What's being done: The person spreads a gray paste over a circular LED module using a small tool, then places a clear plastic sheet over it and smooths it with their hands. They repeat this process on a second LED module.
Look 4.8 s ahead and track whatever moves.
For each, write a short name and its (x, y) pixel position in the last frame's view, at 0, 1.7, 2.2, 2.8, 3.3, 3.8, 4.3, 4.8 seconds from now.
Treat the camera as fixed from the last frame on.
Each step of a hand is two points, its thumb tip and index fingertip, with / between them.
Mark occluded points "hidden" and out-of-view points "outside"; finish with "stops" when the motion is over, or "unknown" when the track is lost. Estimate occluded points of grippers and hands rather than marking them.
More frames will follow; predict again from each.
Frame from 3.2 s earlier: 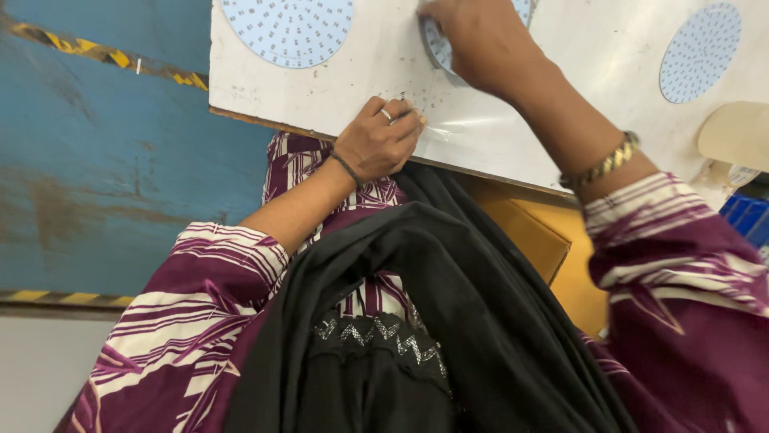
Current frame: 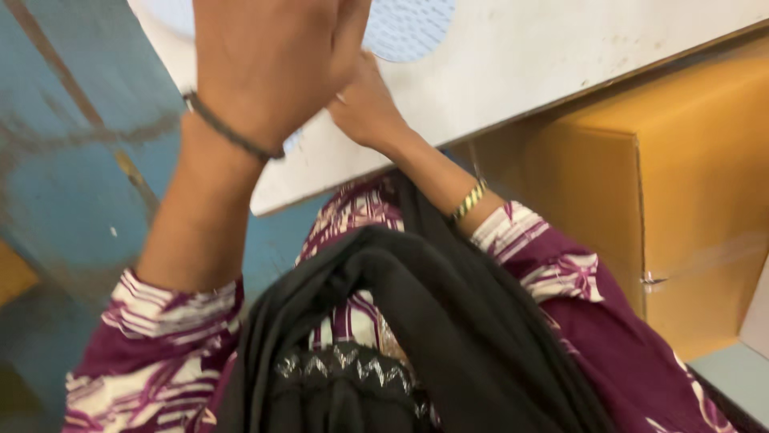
clear plastic sheet with gray ring: hidden outside outside (374, 47) (378, 49) (385, 46) (389, 49) (394, 44)
pale blue circular LED module: (402, 17) outside hidden hidden hidden hidden hidden hidden
pale blue circular LED module: hidden outside (267, 8) (378, 34) (372, 33) (375, 33) (384, 32) (384, 31)
left hand: (342, 9)/(339, 11) (358, 13)/(339, 40) outside (382, 130)/(376, 127) (350, 141)/(366, 117) (359, 141)/(369, 119) (359, 137)/(371, 115) (362, 137)/(376, 112)
right hand: (326, 77)/(332, 35) outside unknown

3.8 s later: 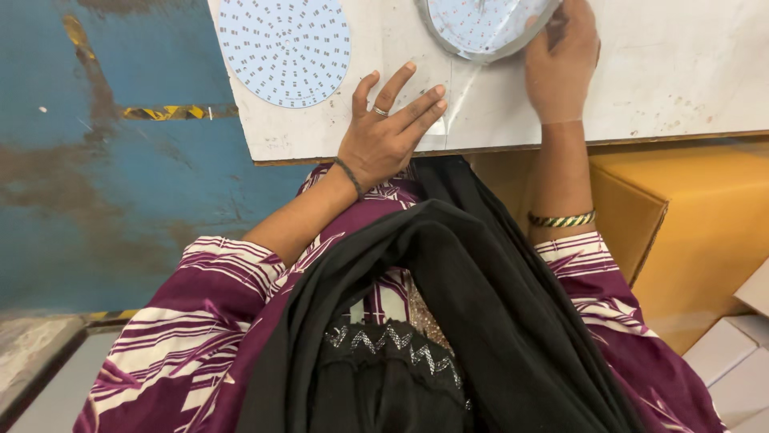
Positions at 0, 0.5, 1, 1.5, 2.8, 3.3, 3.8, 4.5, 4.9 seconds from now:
clear plastic sheet with gray ring: (490, 30) (494, 35) (500, 32) (492, 24) (493, 29) (504, 8) (513, 14) (493, 41) (488, 37)
left hand: (418, 123)/(441, 103) (422, 119)/(446, 100) (423, 120)/(451, 98) (424, 112)/(446, 87) (428, 114)/(446, 92) (437, 91)/(451, 61) (446, 98)/(460, 71) (426, 114)/(453, 80) (433, 114)/(451, 80)
right hand: (535, 20)/outside (539, 18)/(541, 13) (547, 14)/outside (534, 17)/outside (537, 35)/(544, 20) (533, 41)/(536, 35) outside (539, 22)/outside (543, 23)/outside

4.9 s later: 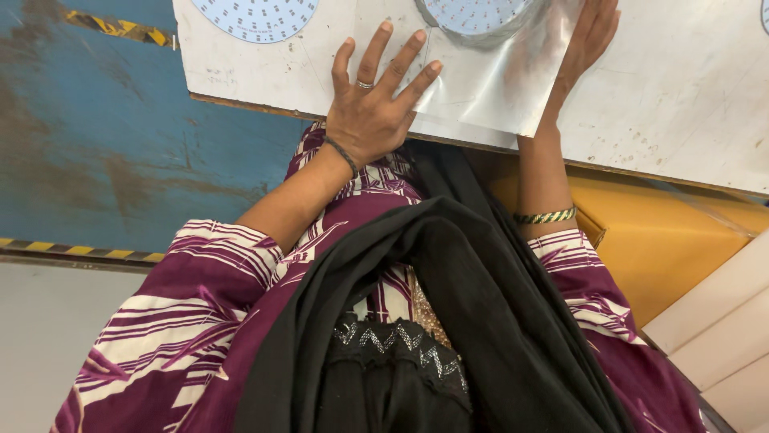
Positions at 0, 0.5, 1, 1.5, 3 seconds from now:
right hand: (530, 32)/outside (521, 24)/outside (512, 24)/outside (532, 22)/outside (512, 23)/outside

